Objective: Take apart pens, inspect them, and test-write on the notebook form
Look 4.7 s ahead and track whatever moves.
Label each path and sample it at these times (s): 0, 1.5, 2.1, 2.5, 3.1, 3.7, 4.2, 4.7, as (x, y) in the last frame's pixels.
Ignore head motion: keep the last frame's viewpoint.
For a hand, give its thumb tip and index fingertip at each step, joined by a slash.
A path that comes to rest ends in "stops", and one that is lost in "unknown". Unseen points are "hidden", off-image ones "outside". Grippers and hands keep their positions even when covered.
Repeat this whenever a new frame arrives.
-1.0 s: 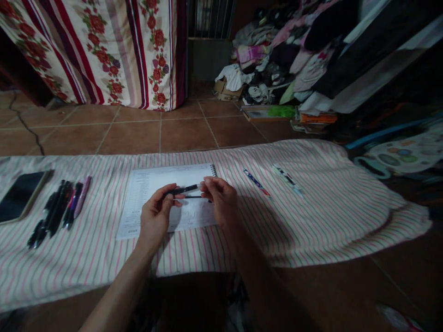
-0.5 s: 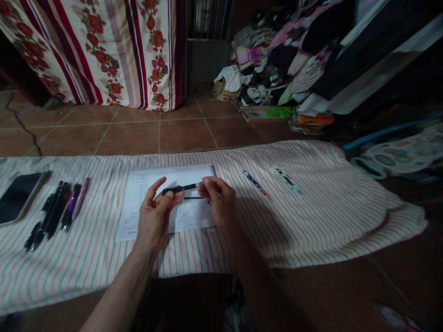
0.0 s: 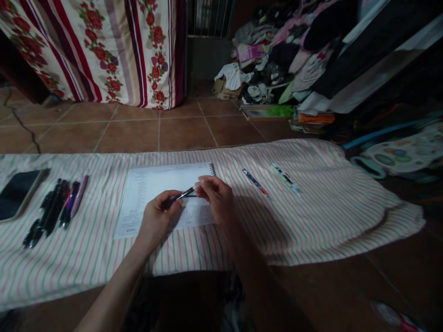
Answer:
black and clear pen barrel: (179, 196) (169, 197) (166, 195) (166, 196) (168, 195) (169, 195) (171, 195) (175, 196)
thin black ink refill: (192, 196) (192, 196) (190, 197) (189, 195) (208, 180) (215, 181) (206, 181) (207, 182)
left hand: (183, 201)/(181, 196) (169, 201)/(168, 198) (165, 201)/(165, 198) (166, 201)/(166, 199) (168, 201)/(167, 199) (169, 201)/(168, 199) (170, 200)/(170, 194) (173, 200)/(174, 195)
right hand: (200, 178)/(199, 180) (202, 193)/(199, 192) (198, 195)/(195, 196) (196, 194)/(194, 195) (213, 183)/(207, 179) (217, 178)/(210, 173) (221, 175)/(214, 175) (220, 175)/(213, 176)

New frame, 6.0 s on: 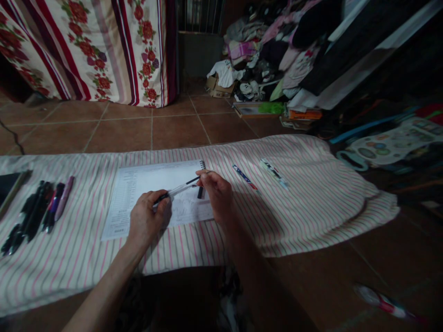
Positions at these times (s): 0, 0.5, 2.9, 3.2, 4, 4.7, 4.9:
black and clear pen barrel: (167, 194) (170, 195) (163, 192) (161, 192) (164, 196) (162, 195) (157, 193)
thin black ink refill: (190, 182) (184, 186) (171, 182) (170, 182) (173, 187) (170, 185) (165, 182)
black pen grip sleeve: (200, 193) (200, 193) (200, 193) (200, 193) (200, 188) (194, 182) (188, 179)

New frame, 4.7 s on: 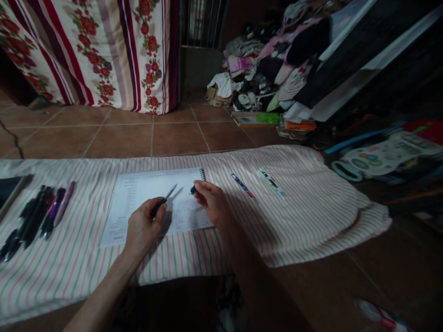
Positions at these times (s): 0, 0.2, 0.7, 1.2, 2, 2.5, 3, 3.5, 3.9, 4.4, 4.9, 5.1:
black and clear pen barrel: (162, 202) (157, 200) (157, 199) (158, 200) (168, 201) (167, 200) (171, 200) (172, 197) (173, 198) (173, 198) (168, 203) (166, 202)
black pen grip sleeve: (193, 190) (188, 187) (183, 187) (189, 181) (187, 181) (184, 183) (185, 185) (183, 183) (183, 184) (183, 185) (175, 192) (172, 194)
right hand: (195, 183)/(194, 184) (190, 183)/(190, 181) (184, 190)/(181, 182) (190, 183)/(191, 176) (190, 180)/(190, 175) (186, 182)/(187, 177) (185, 183)/(188, 177) (185, 183)/(189, 177) (184, 183)/(189, 177) (183, 185)/(188, 178) (174, 193)/(178, 186) (171, 194)/(177, 187)

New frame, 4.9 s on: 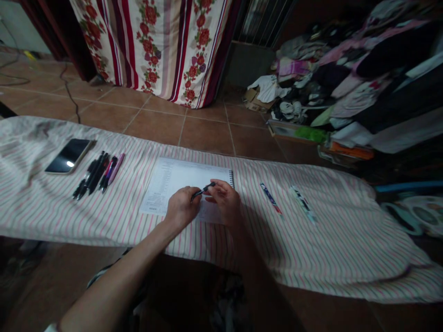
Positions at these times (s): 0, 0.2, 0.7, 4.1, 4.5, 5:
black and clear pen barrel: (199, 194) (198, 192) (198, 192) (202, 188) (209, 197) (205, 196)
black pen grip sleeve: (209, 186) (207, 187) (208, 185) (211, 180) (218, 192) (214, 189)
left hand: (198, 196)/(201, 194) (198, 196)/(201, 193) (199, 195)/(203, 193) (205, 192)/(208, 187) (211, 200)/(216, 199) (207, 198)/(208, 203)

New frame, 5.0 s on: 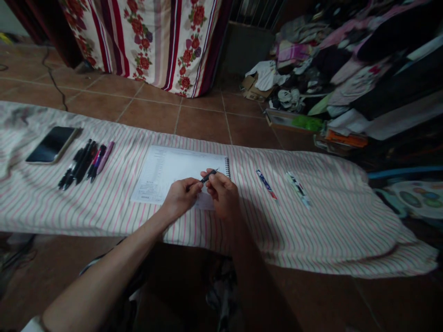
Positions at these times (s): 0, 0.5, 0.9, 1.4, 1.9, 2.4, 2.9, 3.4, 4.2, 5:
left hand: (202, 184)/(203, 190) (199, 184)/(204, 184) (200, 184)/(204, 182) (200, 185)/(203, 184) (197, 186)/(200, 188) (199, 186)/(202, 190) (200, 184)/(201, 180) (204, 181)/(201, 183) (201, 184)/(199, 181) (200, 181)/(198, 181)
right hand: (210, 175)/(207, 171) (209, 173)/(208, 172) (209, 172)/(209, 171) (208, 173)/(210, 179) (208, 176)/(205, 170) (206, 175)/(208, 180) (211, 173)/(210, 179) (214, 173)/(212, 174) (213, 173)/(212, 179) (213, 174)/(213, 170)

